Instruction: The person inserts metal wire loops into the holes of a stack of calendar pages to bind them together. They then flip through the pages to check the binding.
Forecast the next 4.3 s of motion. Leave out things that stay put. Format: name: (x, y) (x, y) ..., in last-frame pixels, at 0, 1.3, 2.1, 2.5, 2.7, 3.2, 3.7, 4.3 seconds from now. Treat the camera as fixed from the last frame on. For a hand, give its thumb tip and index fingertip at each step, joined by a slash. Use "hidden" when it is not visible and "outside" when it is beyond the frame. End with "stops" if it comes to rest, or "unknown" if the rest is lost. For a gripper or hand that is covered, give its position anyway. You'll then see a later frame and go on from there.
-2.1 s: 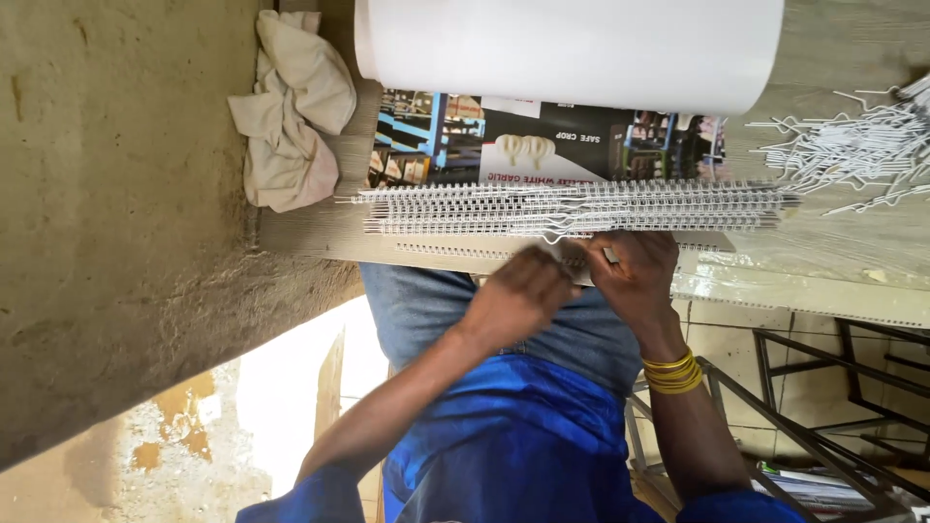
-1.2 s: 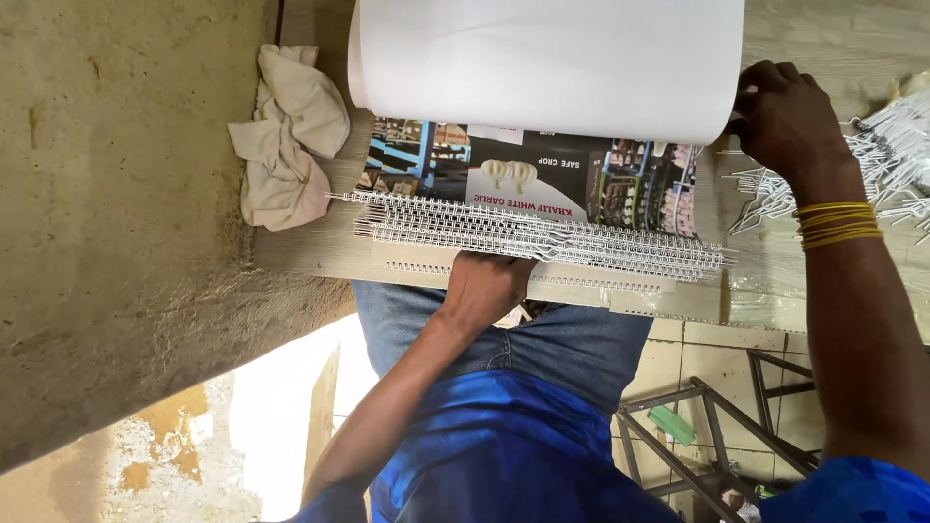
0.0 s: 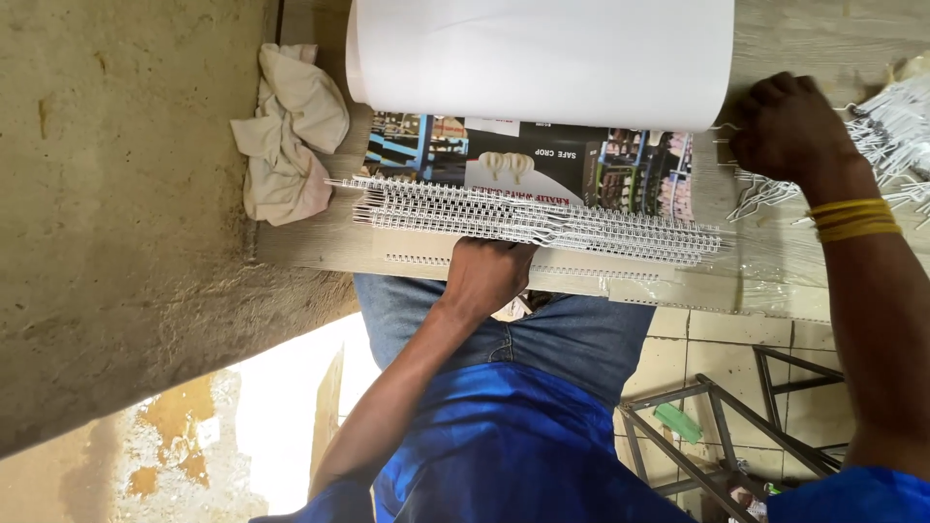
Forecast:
white wire hanger hook: hidden (559, 249) (545, 261) (528, 260) (517, 257) (515, 254) (544, 260) (543, 258)
left hand: (511, 250)/(516, 267) (505, 247)/(506, 244) (504, 248)/(501, 255) (498, 243)/(496, 249) (497, 244)/(493, 250) (501, 241)/(498, 245) (533, 255)/(528, 256) (526, 248)/(536, 249)
right hand: (735, 139)/(743, 114) (592, 266)/(587, 258) (569, 270)/(561, 265) (550, 269)/(542, 264) (536, 266)/(529, 262) (524, 260)/(518, 252) (548, 251)/(550, 255) (545, 254)/(551, 256)

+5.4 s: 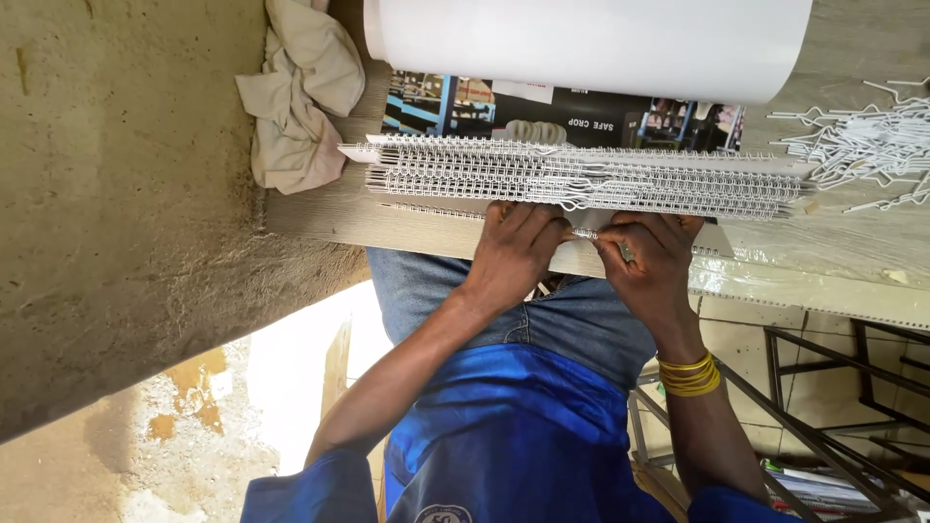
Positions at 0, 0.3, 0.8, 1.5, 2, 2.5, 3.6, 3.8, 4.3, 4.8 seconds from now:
stack of wire-bound calendars: (573, 109) (573, 106) (574, 107) (564, 97) (563, 88) (595, 93) (744, 133) (708, 115) (592, 106) (559, 94)
left hand: (565, 226)/(565, 230) (571, 228)/(561, 232) (563, 232)/(572, 231) (564, 275)/(571, 268) (559, 268)/(574, 256) (582, 303)/(570, 284) (599, 281)/(595, 254) (592, 279)/(586, 247) (560, 285)/(508, 243) (554, 281)/(506, 243)
right hand: (601, 227)/(603, 237) (601, 225)/(601, 238) (599, 230)/(601, 239) (601, 229)/(602, 234) (596, 225)/(603, 243) (616, 286)/(615, 267) (644, 334)/(620, 328) (628, 327)/(603, 311) (673, 360)/(653, 331) (697, 336)/(685, 337)

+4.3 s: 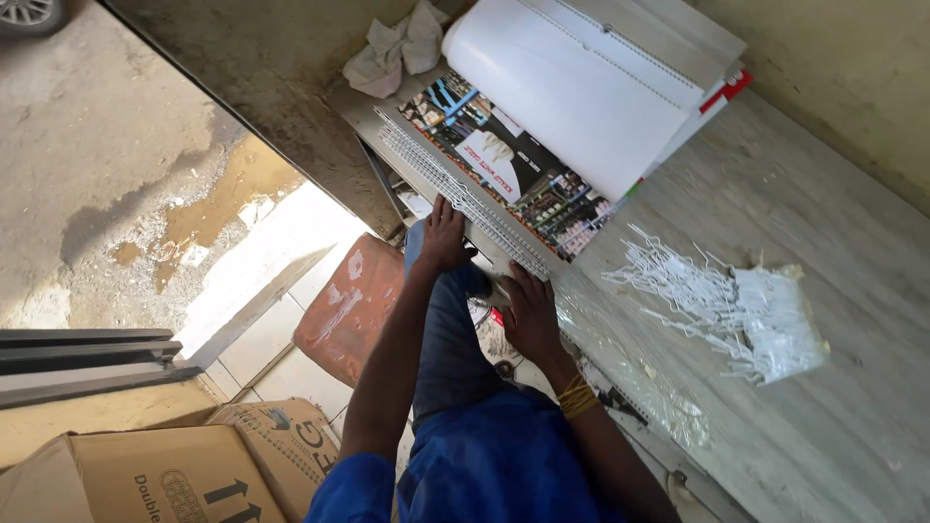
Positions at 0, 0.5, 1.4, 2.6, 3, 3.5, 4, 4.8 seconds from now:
stack of wire-bound calendars: (545, 138) (539, 132) (535, 127) (537, 129) (534, 131) (540, 112) (533, 118) (509, 111)
left hand: (477, 256)/(463, 206) (474, 248)/(461, 202) (477, 252)/(457, 199) (481, 255)/(457, 202) (478, 255)/(457, 208) (477, 249)/(461, 219) (479, 266)/(463, 219) (451, 181)/(438, 174)
right hand: (502, 309)/(500, 277) (525, 303)/(517, 296) (538, 307)/(528, 312) (541, 298)/(532, 297) (643, 205)/(649, 186) (647, 72)/(649, 92) (653, 65)/(652, 68) (566, 244)/(574, 211)

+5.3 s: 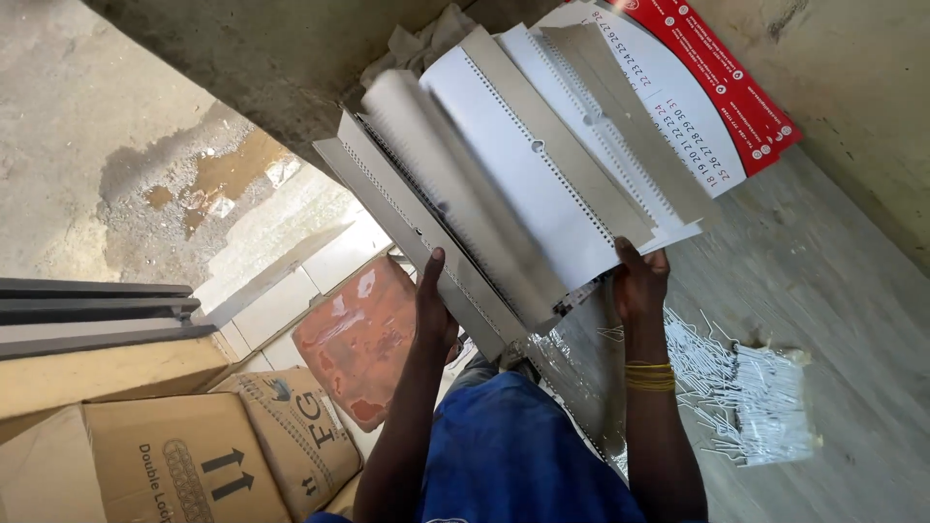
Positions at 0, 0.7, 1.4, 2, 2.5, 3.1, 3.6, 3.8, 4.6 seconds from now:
stack of wire-bound calendars: (523, 182) (528, 197) (536, 182) (502, 186) (533, 154) (547, 125) (523, 135) (517, 134) (534, 138)
left hand: (441, 249)/(453, 241) (453, 254)/(454, 258) (431, 267)/(422, 260) (393, 301)/(345, 269) (485, 282)/(482, 259) (489, 264)/(470, 241) (436, 240)/(417, 228) (450, 234)/(441, 224) (446, 243)/(409, 212)
right hand: (623, 233)/(633, 221) (591, 308)/(583, 300) (582, 285)/(584, 258) (529, 305)/(511, 298) (475, 237)/(481, 217) (479, 227)/(472, 184) (473, 193)/(481, 182) (465, 197)/(480, 187) (473, 205)/(484, 184)

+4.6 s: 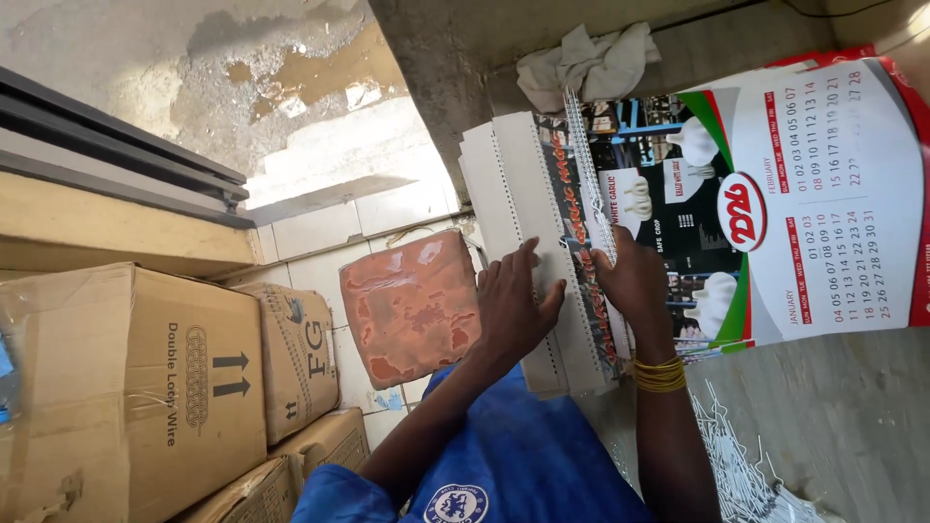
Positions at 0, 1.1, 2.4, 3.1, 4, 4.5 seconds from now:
stack of wire-bound calendars: (697, 221) (715, 233) (699, 232) (695, 228) (688, 236) (687, 239)
left hand: (561, 286)/(537, 240) (637, 313)/(617, 270) (606, 290)/(577, 268) (585, 299)/(557, 299) (549, 303)/(541, 292) (553, 318)/(571, 288)
right hand: (592, 252)/(609, 233) (628, 246)/(627, 239) (601, 293)/(623, 252) (621, 279)/(645, 258) (587, 294)/(603, 256) (583, 281)/(615, 259)

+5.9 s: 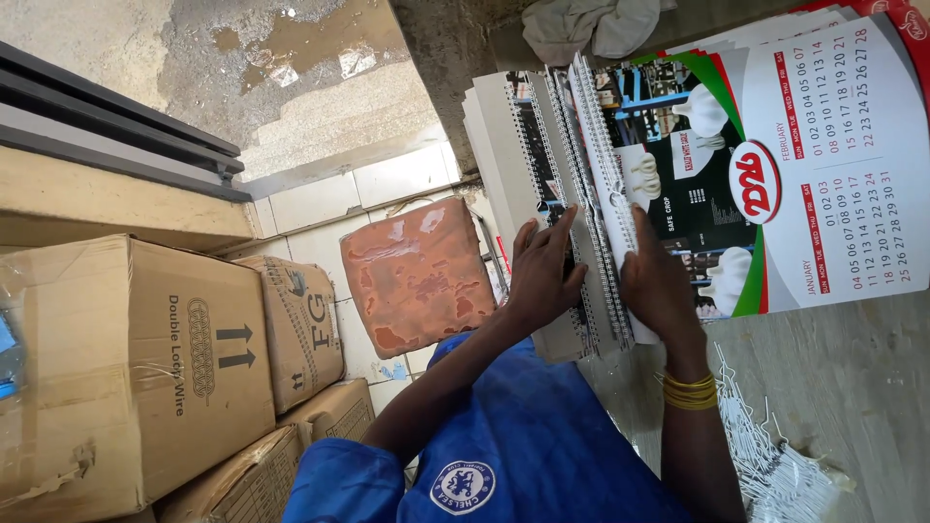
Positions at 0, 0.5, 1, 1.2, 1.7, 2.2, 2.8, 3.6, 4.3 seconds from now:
left hand: (583, 268)/(573, 208) (581, 270)/(566, 208) (580, 269)/(565, 211) (580, 269)/(565, 210) (580, 271)/(565, 212) (583, 266)/(565, 210) (539, 240)/(498, 199) (616, 245)/(591, 214) (589, 250)/(597, 218)
right hand: (625, 253)/(629, 206) (617, 254)/(637, 205) (587, 254)/(589, 211) (600, 257)/(589, 232) (608, 270)/(612, 248) (595, 256)/(588, 213) (597, 267)/(592, 214) (616, 247)/(634, 205) (587, 259)/(615, 205)

